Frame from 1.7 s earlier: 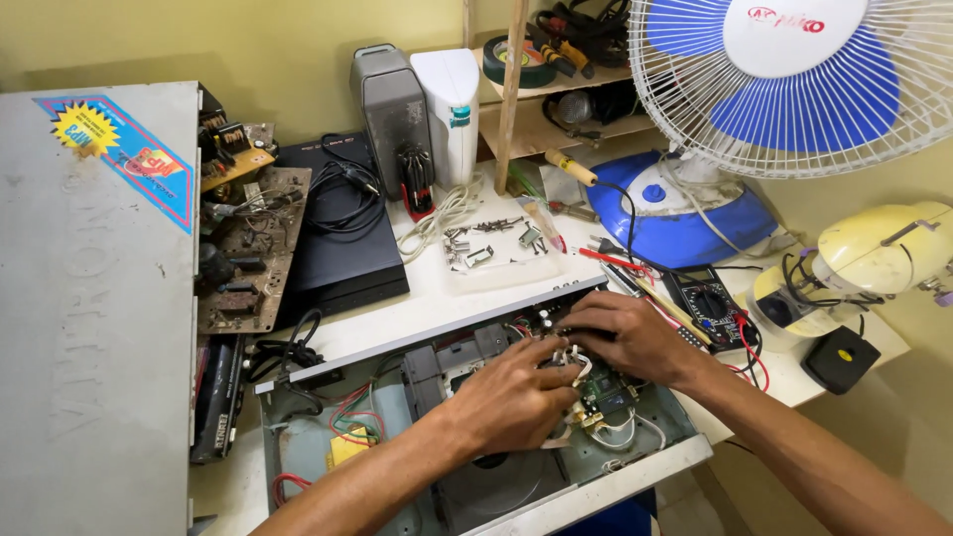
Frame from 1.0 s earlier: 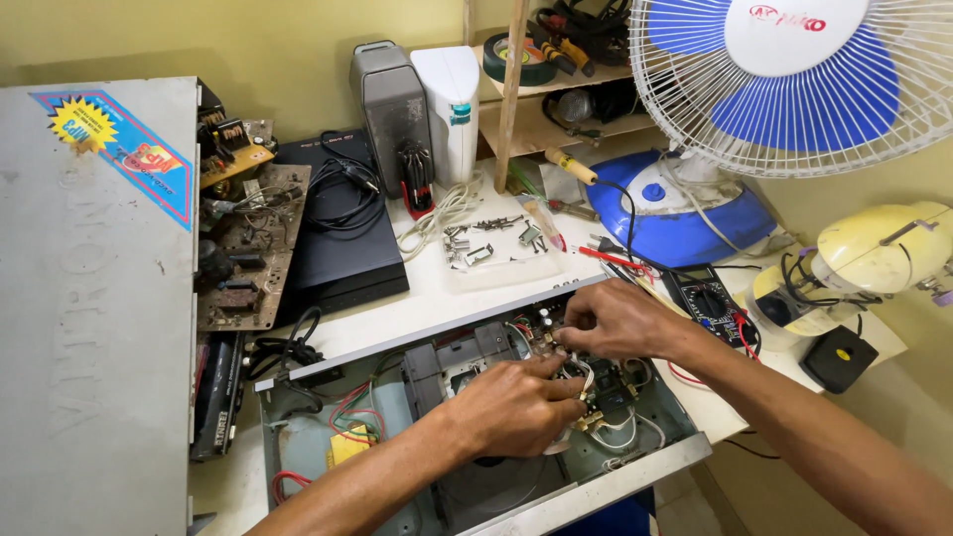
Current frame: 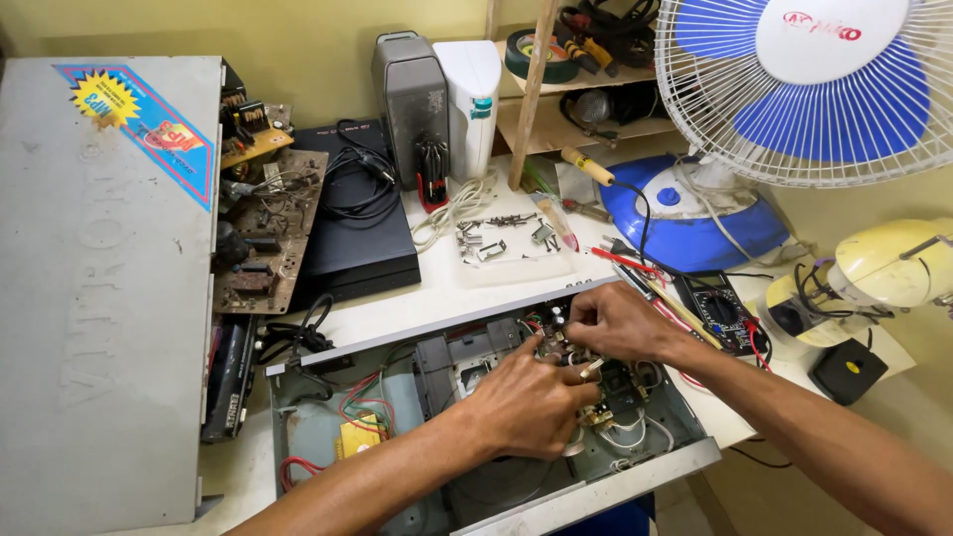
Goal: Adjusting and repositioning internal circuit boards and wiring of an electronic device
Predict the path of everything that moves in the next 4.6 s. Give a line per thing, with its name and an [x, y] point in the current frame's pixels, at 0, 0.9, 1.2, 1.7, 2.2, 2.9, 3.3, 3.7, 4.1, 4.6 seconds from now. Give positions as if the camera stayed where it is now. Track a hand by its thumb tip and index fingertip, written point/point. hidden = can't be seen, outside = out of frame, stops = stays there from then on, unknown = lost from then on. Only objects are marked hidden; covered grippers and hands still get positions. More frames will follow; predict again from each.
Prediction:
left hand: [571, 414]/[580, 401] [574, 378]/[568, 385] [578, 365]/[575, 345] [583, 385]/[564, 375] [573, 381]/[559, 382] stops

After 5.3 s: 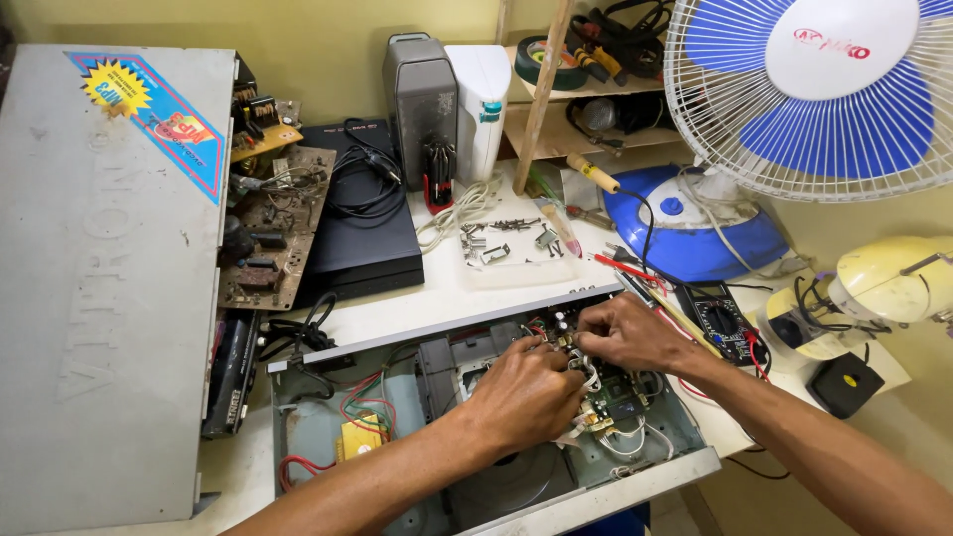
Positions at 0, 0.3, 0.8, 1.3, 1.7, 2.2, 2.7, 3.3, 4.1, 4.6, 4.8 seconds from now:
yellow utility knife: [685, 322] [681, 317] [677, 311] [678, 304] [687, 335] [667, 358] [602, 368] [588, 356] [585, 353] [588, 359] [592, 350]
small green circuit board with wires: [615, 395] [616, 394] [617, 396] [617, 393] [616, 397] [617, 396] [606, 399] [603, 400] [598, 402] [591, 408] [602, 400]
right hand: [582, 336]/[592, 352] [622, 303]/[615, 306] [690, 330]/[690, 306] [675, 319]/[674, 293] [691, 342]/[683, 319] [669, 371]/[657, 336] [629, 404]/[612, 365] [616, 375]/[608, 359] [622, 372]/[606, 355] [624, 389]/[609, 373] [623, 373]/[608, 356]

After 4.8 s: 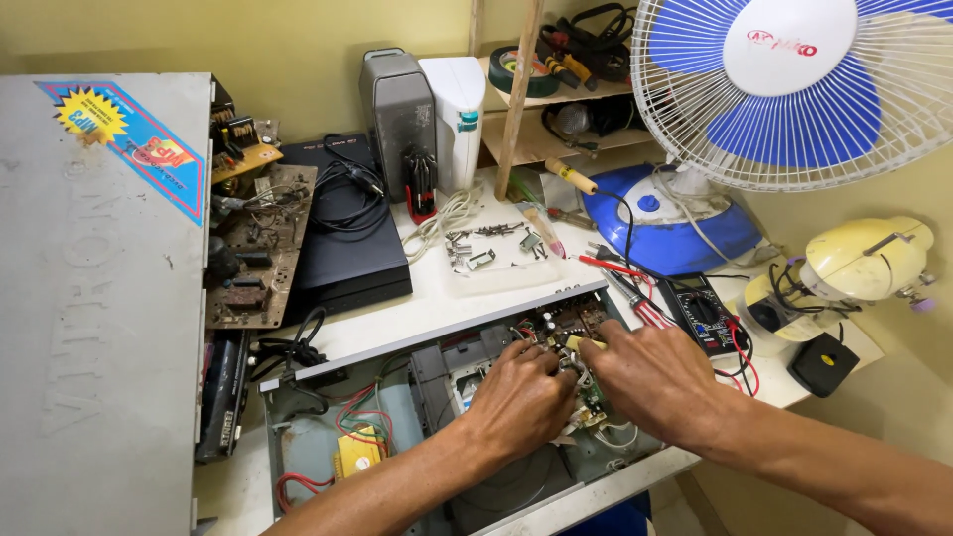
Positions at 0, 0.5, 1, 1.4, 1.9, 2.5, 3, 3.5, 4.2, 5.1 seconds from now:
yellow utility knife: [579, 344] [581, 352] [596, 330] [592, 323] [589, 314] [587, 327] [581, 330] [574, 342] [590, 336] [639, 239]
right hand: [611, 366]/[596, 351] [608, 386]/[581, 346] [612, 339]/[595, 319] [617, 329]/[602, 314] [601, 329]/[600, 309] [611, 332]/[602, 314] [614, 338]/[594, 316] [602, 358]/[593, 341] [629, 354]/[598, 330] [641, 248]/[649, 286]

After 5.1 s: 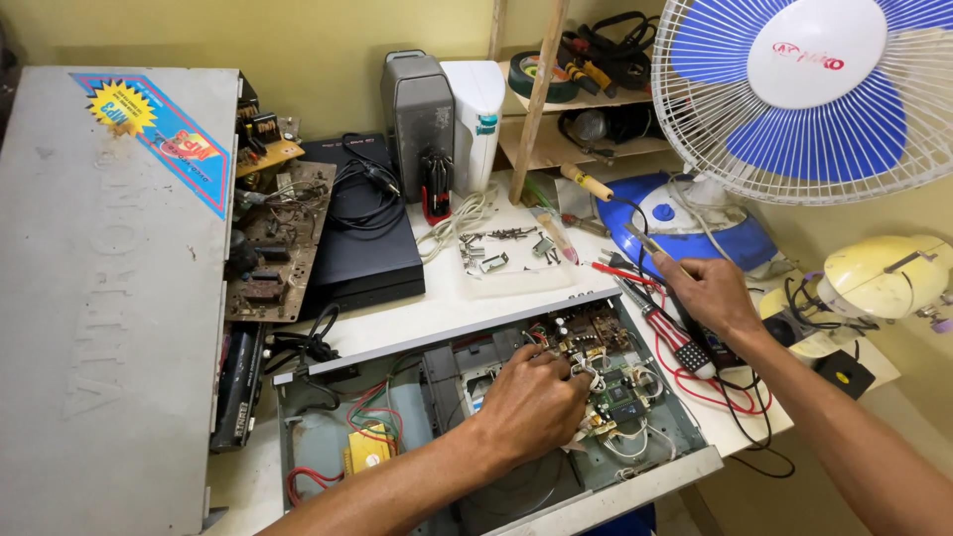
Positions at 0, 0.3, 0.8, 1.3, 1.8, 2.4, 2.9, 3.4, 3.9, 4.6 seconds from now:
yellow utility knife: [654, 249] [647, 255] [636, 277] [645, 284] stops
small green circuit board with wires: [618, 399] [618, 399] [617, 398] [618, 401] [619, 398] [618, 399] [614, 404] [617, 398] [615, 395] [595, 397]
left hand: [580, 395]/[571, 391] [582, 391]/[572, 391] [581, 394]/[574, 389] [582, 397]/[573, 389] [578, 397]/[572, 392] [580, 396]/[573, 389] [582, 392]/[574, 384] [580, 390]/[570, 390] [574, 375]/[591, 360] [559, 348]/[584, 324]
right hand: [657, 258]/[662, 297] [651, 262]/[687, 295] [617, 285]/[632, 266] [557, 343]/[592, 350] [574, 340]/[600, 347] [577, 343]/[598, 348] [586, 345]/[618, 360] [584, 346]/[574, 336] [630, 423]/[610, 360] [602, 392]/[585, 322]

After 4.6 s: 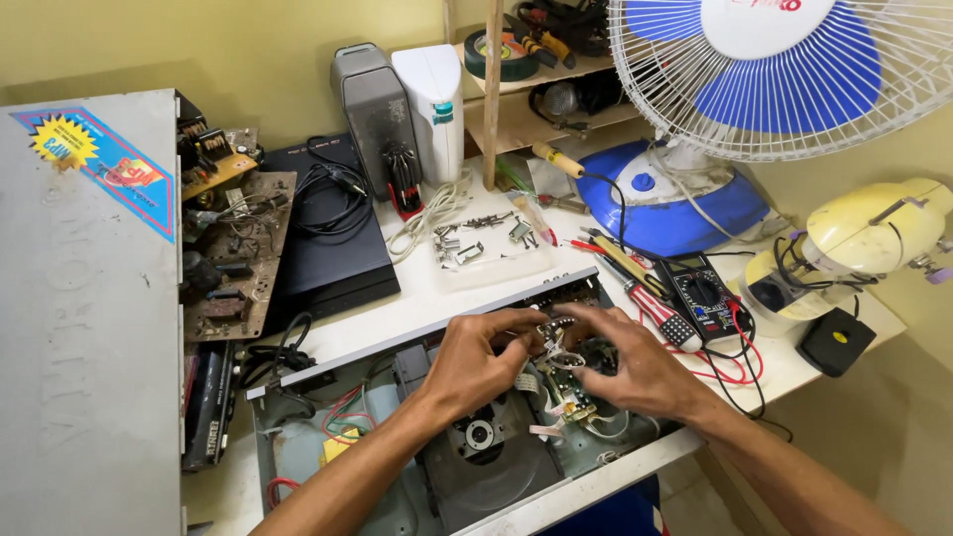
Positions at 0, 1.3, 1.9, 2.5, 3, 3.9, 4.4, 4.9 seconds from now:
small green circuit board with wires: [567, 384] [570, 383] [572, 380] [576, 381] [585, 383] stops
left hand: [524, 338]/[549, 312] [539, 391]/[569, 339] [518, 386]/[539, 370] [529, 374]/[527, 381] [532, 376]/[525, 387] [532, 380]/[533, 377] [533, 385]/[536, 381] [536, 382]/[529, 388]
right hand: [578, 378]/[556, 308] [588, 370]/[589, 363] [587, 360]/[589, 354] [595, 381]/[553, 340] [606, 408]/[551, 351] [603, 408]/[567, 354] stops

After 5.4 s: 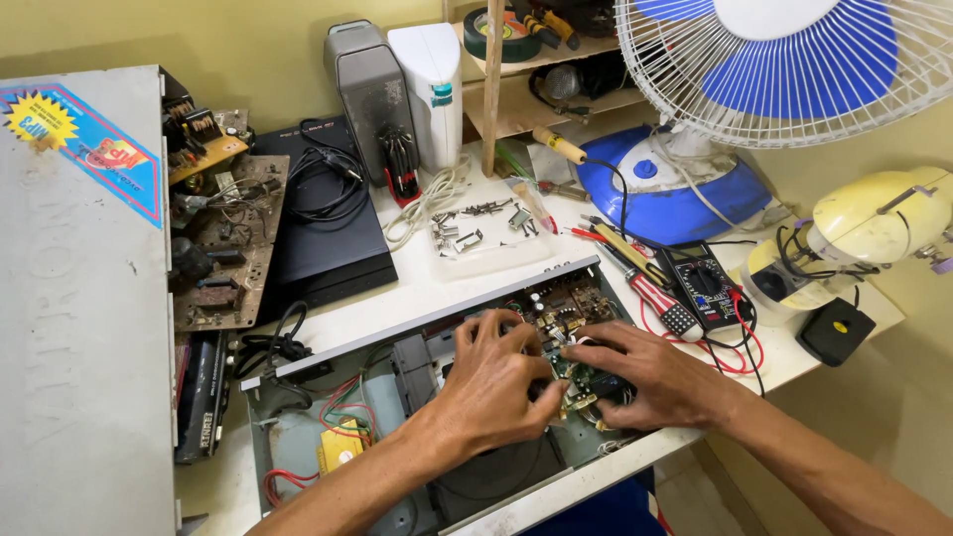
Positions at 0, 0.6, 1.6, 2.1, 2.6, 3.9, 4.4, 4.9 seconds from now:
small green circuit board with wires: [587, 378] [588, 378] [579, 385] [579, 381] [570, 379] [563, 382] [575, 381] [590, 376]
left hand: [565, 389]/[545, 382] [553, 427]/[552, 411] [542, 431]/[550, 424] [545, 428]/[550, 424] [541, 430]/[550, 427] [548, 430]/[547, 417] [552, 434]/[549, 427] [546, 426]/[549, 400]
right hand: [603, 397]/[565, 352] [601, 402]/[564, 371] [577, 410]/[557, 370] [588, 416]/[553, 372] [582, 408]/[554, 369] [556, 394]/[546, 376] [578, 420]/[549, 375] [609, 412]/[588, 331]

